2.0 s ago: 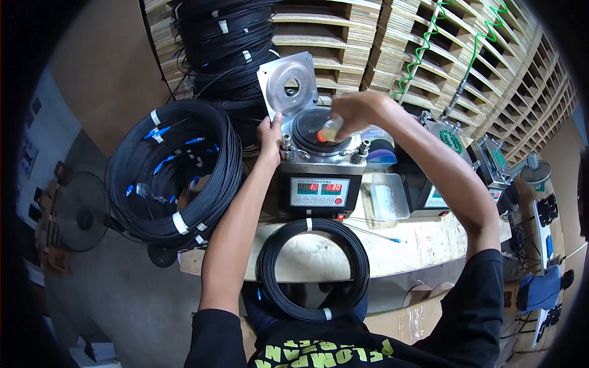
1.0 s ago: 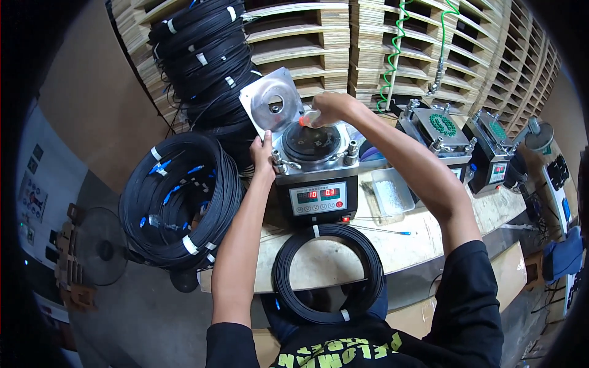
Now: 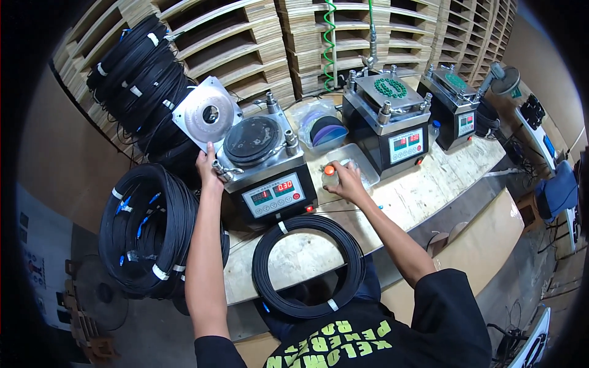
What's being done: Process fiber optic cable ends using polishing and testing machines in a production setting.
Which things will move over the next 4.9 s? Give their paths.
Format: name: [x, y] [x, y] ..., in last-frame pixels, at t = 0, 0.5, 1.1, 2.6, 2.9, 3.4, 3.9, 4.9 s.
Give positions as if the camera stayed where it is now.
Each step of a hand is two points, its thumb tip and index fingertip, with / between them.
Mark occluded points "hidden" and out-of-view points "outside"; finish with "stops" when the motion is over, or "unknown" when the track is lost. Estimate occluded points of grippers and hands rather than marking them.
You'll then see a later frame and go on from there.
square metal polishing plate with blue ring: [209, 114] [207, 119] [222, 115] [250, 133] stops
left hand: [210, 143]/[215, 142] [213, 142]/[218, 148] [217, 133]/[216, 131] [228, 148]/[222, 140] [227, 148]/[222, 141] [248, 235]/[249, 233] [258, 246]/[261, 240] [261, 247]/[264, 239]
right hand: [326, 190]/[330, 166] [243, 95]/[238, 95] [223, 73]/[231, 85] [276, 125]/[283, 113] [275, 123]/[282, 114] [328, 185]/[324, 184] [334, 212]/[332, 210] [335, 218]/[331, 213]

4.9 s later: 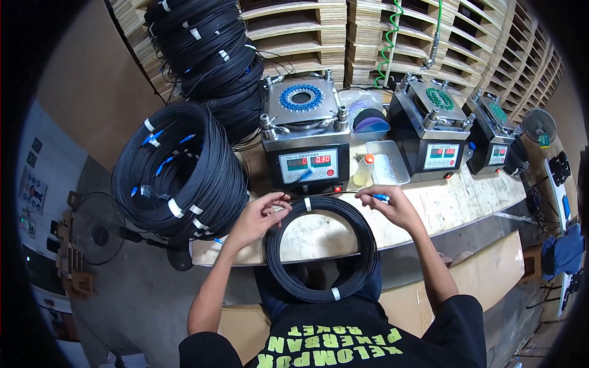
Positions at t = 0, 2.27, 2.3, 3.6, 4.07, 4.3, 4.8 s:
black cable coil with blue connectors: [321, 248] [326, 245] [327, 244] [334, 243] [322, 241] [318, 242] [318, 244]
left hand: [287, 209]/[292, 204] [333, 215]/[337, 205] [332, 216]/[336, 206] [323, 220]/[325, 219] [329, 212]/[331, 203] [333, 212]/[332, 201] [335, 213]/[333, 202]
right hand: [368, 200]/[363, 196] [333, 224]/[328, 219] [334, 225]/[329, 218] [389, 171]/[383, 165] [376, 165]/[373, 160] [346, 194]/[342, 190] [345, 204]/[338, 196]

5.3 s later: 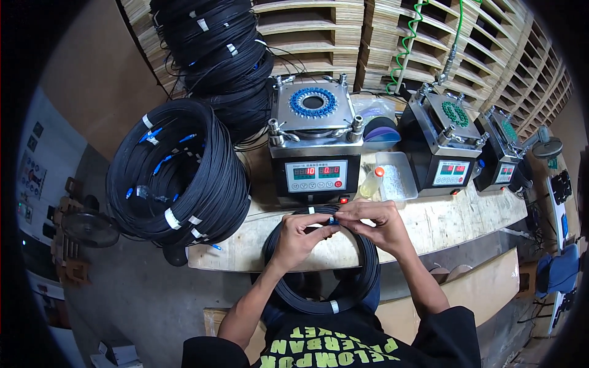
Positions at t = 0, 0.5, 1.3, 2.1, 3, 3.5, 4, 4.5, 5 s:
left hand: [337, 229]/[337, 219] [331, 234]/[333, 226] [326, 240]/[330, 233] [341, 228]/[341, 219] [338, 229]/[339, 221] [338, 245]/[343, 233] [304, 245]/[310, 231] [283, 218]/[281, 216] [294, 232]/[285, 216]
right hand: [349, 225]/[340, 214] [395, 172]/[392, 166] [394, 183]/[391, 178] [355, 212]/[351, 205] [346, 223]/[339, 216] [352, 216]/[347, 217] [367, 218]/[363, 210] [346, 230]/[359, 216] [346, 230]/[356, 213]

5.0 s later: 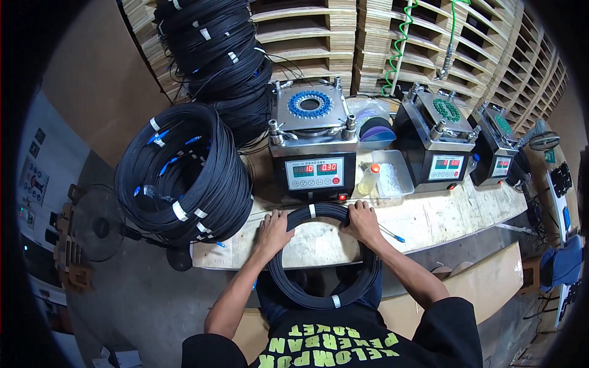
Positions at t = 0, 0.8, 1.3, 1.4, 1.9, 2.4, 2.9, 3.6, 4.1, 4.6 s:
left hand: [295, 230]/[286, 215] [291, 237]/[283, 219] [265, 235]/[274, 237] [265, 238]/[273, 242] [269, 235]/[268, 239] [275, 220]/[282, 236] [291, 244]/[290, 244] [294, 250]/[296, 237] stops
right hand: [346, 228]/[354, 210] [353, 233]/[360, 214] [351, 238]/[356, 214] [350, 237]/[355, 212] [353, 236]/[358, 212] [350, 237]/[354, 211] [351, 233]/[354, 209] [355, 233]/[357, 214] [357, 237]/[352, 228] [358, 241]/[350, 222]

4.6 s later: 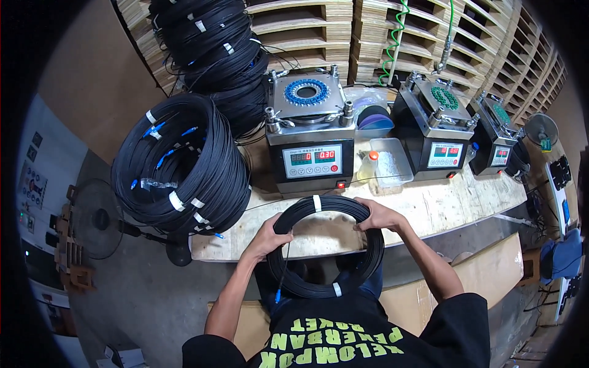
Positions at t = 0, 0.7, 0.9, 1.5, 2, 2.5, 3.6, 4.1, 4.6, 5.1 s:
black cable coil with blue connectors: [325, 246] [325, 246] [324, 244] [323, 244] [202, 185] [169, 147] [172, 145] stops
left hand: [295, 237]/[296, 227] [296, 234]/[295, 224] [294, 233]/[290, 220] [289, 236]/[284, 195] [143, 166]/[138, 101] [139, 151]/[133, 126] [142, 148]/[143, 134] [116, 128]/[123, 128] [137, 180]/[139, 167] [136, 181]/[141, 168]
right hand: [358, 229]/[349, 210] [366, 221]/[359, 198] [364, 223]/[357, 198] [369, 221]/[363, 191] [281, 94]/[264, 52] [196, 101]/[190, 81] [195, 107]/[186, 87] [204, 70]/[206, 75] [247, 134]/[240, 122] [250, 133]/[242, 124]

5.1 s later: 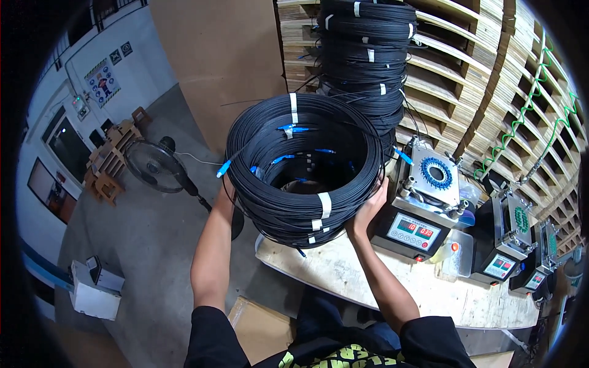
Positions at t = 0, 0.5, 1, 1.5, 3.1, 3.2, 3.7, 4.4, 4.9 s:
black cable coil with blue connectors: [305, 152] [305, 153] [304, 152] [297, 153] [335, 172] [335, 172] hidden hidden hidden
short stack of black cable coils: [305, 177] [305, 177] [304, 177] [296, 176] [288, 156] [288, 156] [288, 156] hidden hidden
left hand: [242, 158]/[251, 148] [250, 162]/[255, 149] [240, 159]/[248, 150] [235, 161]/[242, 154] [409, 162]/[408, 157] [463, 219]/[461, 217] [518, 285]/[514, 286] [555, 287]/[552, 288] [544, 299]/[542, 298]
right hand: [384, 185]/[377, 170] [385, 186]/[381, 173] [382, 179]/[378, 165] [379, 175]/[371, 162] [437, 192]/[428, 179] [473, 223]/[466, 210] [525, 311]/[524, 304] [547, 296]/[540, 304] [544, 296]/[542, 303]

